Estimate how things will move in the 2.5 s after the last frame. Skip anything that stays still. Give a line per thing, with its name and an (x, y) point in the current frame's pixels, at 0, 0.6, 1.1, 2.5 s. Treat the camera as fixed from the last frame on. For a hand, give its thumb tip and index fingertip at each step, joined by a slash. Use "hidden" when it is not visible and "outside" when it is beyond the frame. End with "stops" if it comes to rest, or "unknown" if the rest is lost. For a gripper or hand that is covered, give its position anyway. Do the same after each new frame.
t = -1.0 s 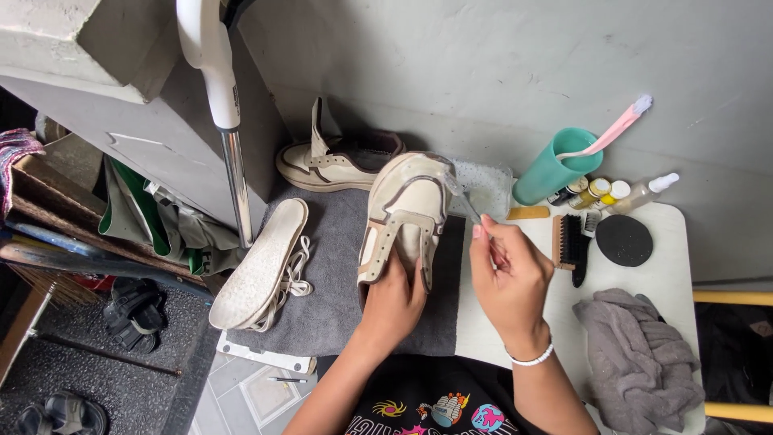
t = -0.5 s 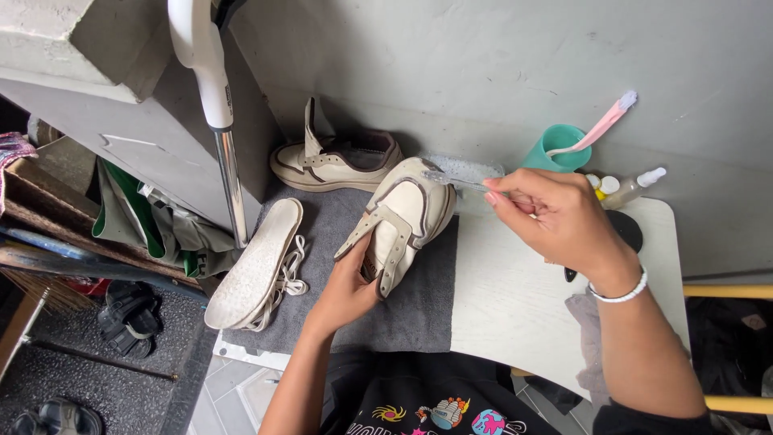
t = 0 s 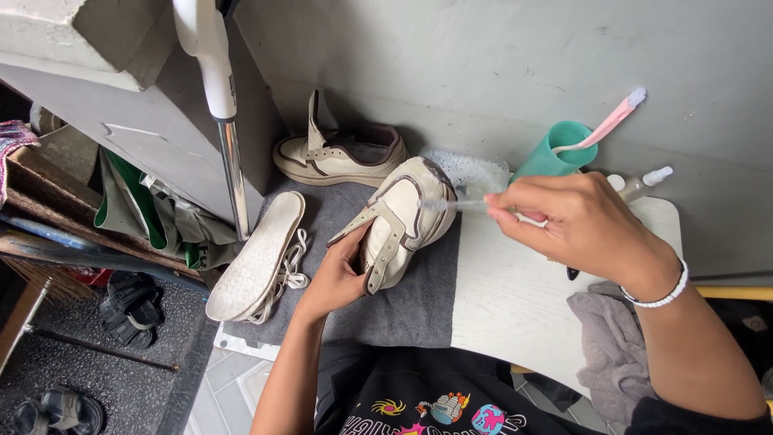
cream sneaker with brown trim: (399, 224) (408, 242) (392, 247) (396, 246)
clear toothbrush: (469, 205) (511, 225) (503, 290) (461, 288)
left hand: (393, 266)/(385, 217) (389, 279)/(405, 231) (382, 272)/(416, 256) (410, 211)/(409, 252)
right hand: (498, 206)/(509, 216) (547, 235)/(545, 228) (523, 305)/(517, 298) (474, 300)/(488, 311)

